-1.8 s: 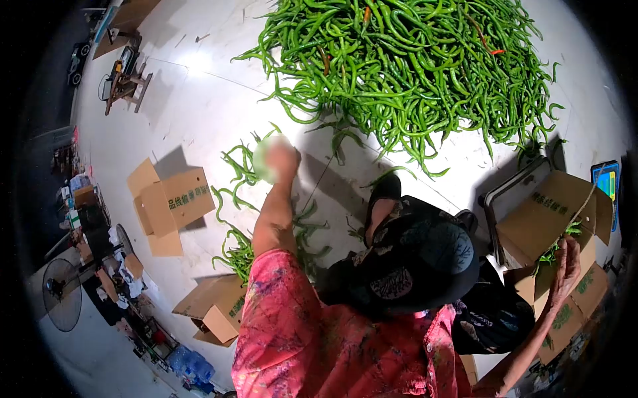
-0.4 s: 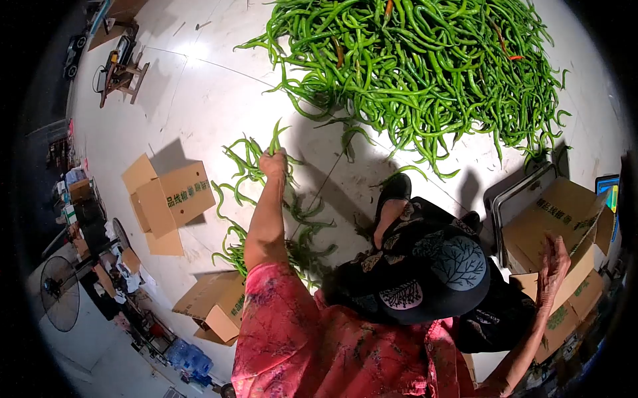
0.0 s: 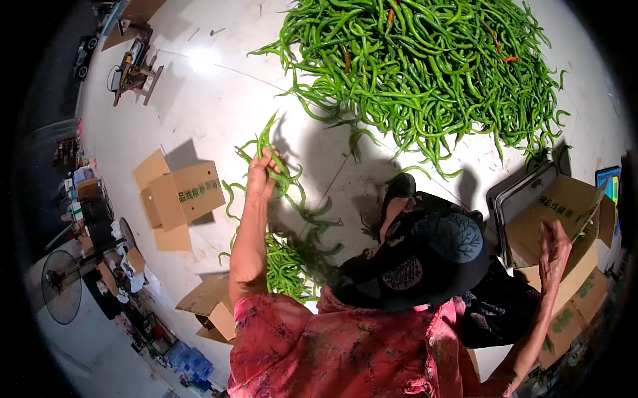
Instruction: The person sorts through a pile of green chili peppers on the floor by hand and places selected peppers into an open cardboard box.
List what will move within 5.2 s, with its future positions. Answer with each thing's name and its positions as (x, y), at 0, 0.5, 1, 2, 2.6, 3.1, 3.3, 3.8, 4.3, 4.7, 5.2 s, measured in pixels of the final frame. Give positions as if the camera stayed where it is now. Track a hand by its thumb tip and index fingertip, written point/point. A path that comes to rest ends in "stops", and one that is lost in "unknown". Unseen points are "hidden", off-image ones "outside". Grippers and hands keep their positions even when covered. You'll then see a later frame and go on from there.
pair of long green chili peppers: (268, 147) (361, 103) (565, 173) (605, 226) (604, 245) (574, 227) hidden hidden hidden hidden hidden
bunch of green chili peppers: hidden hidden hidden hidden hidden hidden hidden hidden hidden (478, 57) (470, 42)
left hand: (271, 153)/(272, 149) (366, 116)/(369, 83) (575, 176)/(574, 158) (606, 247)/(605, 226) (613, 245)/(612, 227) (569, 225)/(562, 221) (520, 187)/(519, 178) (424, 56)/(444, 36) (429, 40)/(433, 38) (455, 54)/(473, 44) (451, 39)/(479, 29)
right hand: (546, 229)/(545, 222) (548, 246)/(550, 238) (556, 260)/(561, 244) (574, 266)/(573, 264) (552, 318)/(565, 304) (563, 224)/(570, 232) (564, 216)/(575, 221) (571, 241)/(575, 240) (558, 263)/(562, 246) (548, 258)/(554, 239) (552, 254)/(559, 236)

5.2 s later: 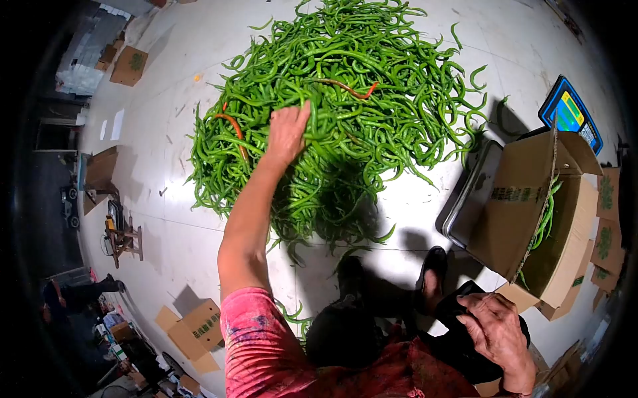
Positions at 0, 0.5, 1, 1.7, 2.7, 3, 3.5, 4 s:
bunch of green chili peppers: (311, 121) (326, 131) (343, 210) (442, 344) (462, 317) (456, 303) (470, 305) (476, 313)
left hand: (296, 132)/(309, 102) (321, 146)/(309, 109) (332, 207)/(336, 178) (430, 374)/(468, 285) (456, 327)/(475, 260) (459, 311)/(467, 252) (472, 329)/(494, 279) (473, 336)/(496, 288)
right hand: (463, 320)/(466, 298) (470, 324)/(473, 304) (472, 348)/(473, 330) (483, 340)/(474, 314) (503, 329)/(511, 278) (489, 315)/(503, 269) (512, 286)/(495, 262) (506, 293)/(501, 264)

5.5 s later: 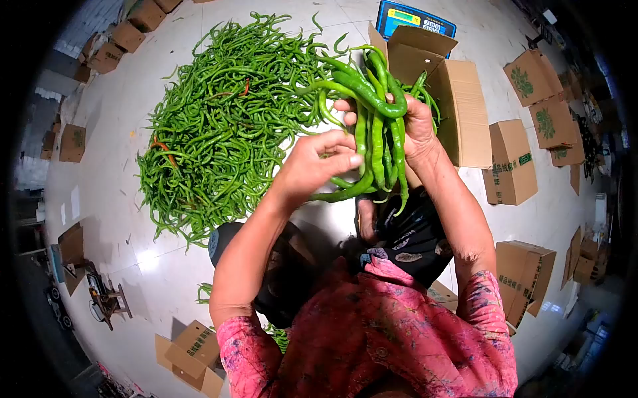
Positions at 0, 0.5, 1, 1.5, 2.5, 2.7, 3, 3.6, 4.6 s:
bunch of green chili peppers: (374, 124) (374, 118) (426, 91) (455, 102) (463, 110) (462, 118) (457, 120) (440, 137) (412, 98)
curved green chili pepper: (377, 99) (372, 108) hidden hidden (473, 81) (481, 63) (385, 46) (228, 181) hidden
left hand: (358, 162)/(358, 150) (343, 135)/(348, 119) (426, 92)/(415, 72) (433, 69)/(438, 56) (469, 80)/(471, 74) (469, 53)/(467, 48) (376, 25)/(374, 18) (219, 173)/(219, 172) (274, 295)/(272, 295)
right hand: (400, 97)/(349, 88) (395, 110)/(370, 81) (434, 94)/(422, 69) (488, 106)/(473, 76) (458, 115)/(456, 102) (449, 120)/(447, 107) (463, 110)/(455, 97) (437, 117)/(434, 115) (411, 100)/(418, 87)

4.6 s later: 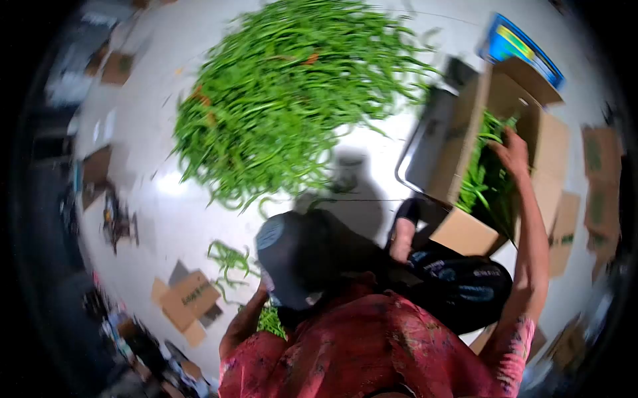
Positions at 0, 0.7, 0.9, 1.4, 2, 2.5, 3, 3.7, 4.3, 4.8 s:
bunch of green chili peppers: hidden hidden hidden hidden (289, 140) (298, 143) (285, 136) (217, 155) (265, 176) (262, 186)
left hand: (281, 280)/(279, 279) (260, 201)/(260, 190) (264, 164)/(265, 150) (261, 167)/(263, 160) (298, 153)/(290, 148) (309, 151)/(291, 147) (290, 155)/(290, 145) (210, 163)/(236, 132) (278, 172)/(288, 137) (281, 177)/(288, 137)
right hand: (493, 142)/(505, 129) (495, 200)/(504, 195) (504, 205)/(504, 201) (489, 174)/(494, 154) (367, 223)/(371, 203) (356, 240)/(355, 218) (359, 248)/(355, 228) (350, 223)/(350, 201) (338, 233)/(339, 207) (371, 200)/(354, 188)

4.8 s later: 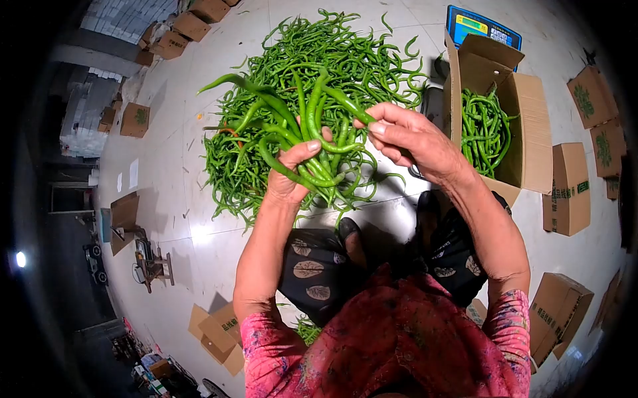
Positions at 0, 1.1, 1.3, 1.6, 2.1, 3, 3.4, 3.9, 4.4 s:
bunch of green chili peppers: (307, 144) (330, 145) (328, 142) (316, 145) (311, 141) (367, 118) (376, 120) (367, 132) (374, 133)
pair of long green chili peppers: hidden (343, 117) (341, 119) (393, 69) (485, 69) hidden hidden hidden hidden
left hand: (318, 143)/(317, 121) (343, 148)/(344, 133) (342, 144)/(342, 134) (331, 147)/(331, 138) (315, 130)/(326, 126) (365, 138)/(342, 97) (376, 142)/(364, 112) (362, 132)/(357, 113) (362, 136)/(363, 114)
right hand: (376, 123)/(366, 128) (359, 146)/(353, 136) (340, 148)/(341, 139) (412, 82)/(391, 87) (487, 85)/(482, 84) (359, 152)/(360, 132) (382, 111)/(361, 115) (367, 120)/(357, 115) (379, 119)/(365, 120)

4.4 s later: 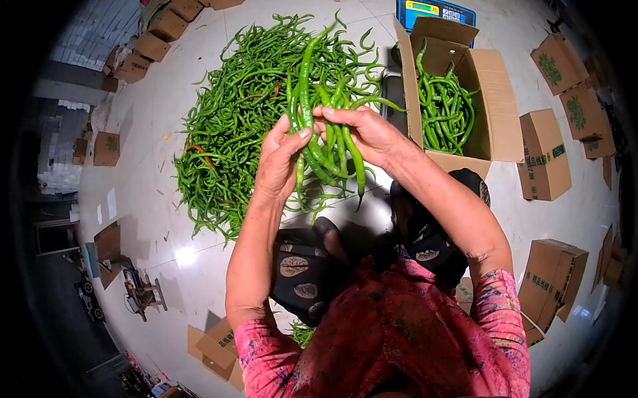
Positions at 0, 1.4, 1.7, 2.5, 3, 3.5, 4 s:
bunch of green chili peppers: (324, 127) (326, 119) (349, 110) (421, 110) (463, 96) (502, 78) (454, 121)
left hand: (311, 132)/(312, 110) (294, 109)/(320, 99) (311, 100)/(334, 88) (335, 114)/(333, 105) (280, 232)/(282, 232) (300, 265)/(302, 265) (305, 265)/(307, 264)
right hand: (327, 113)/(314, 116) (312, 138)/(307, 115) (333, 125)/(327, 106) (413, 98)/(399, 90) (465, 86)/(447, 70) (503, 57)/(487, 42) (447, 114)/(456, 108)

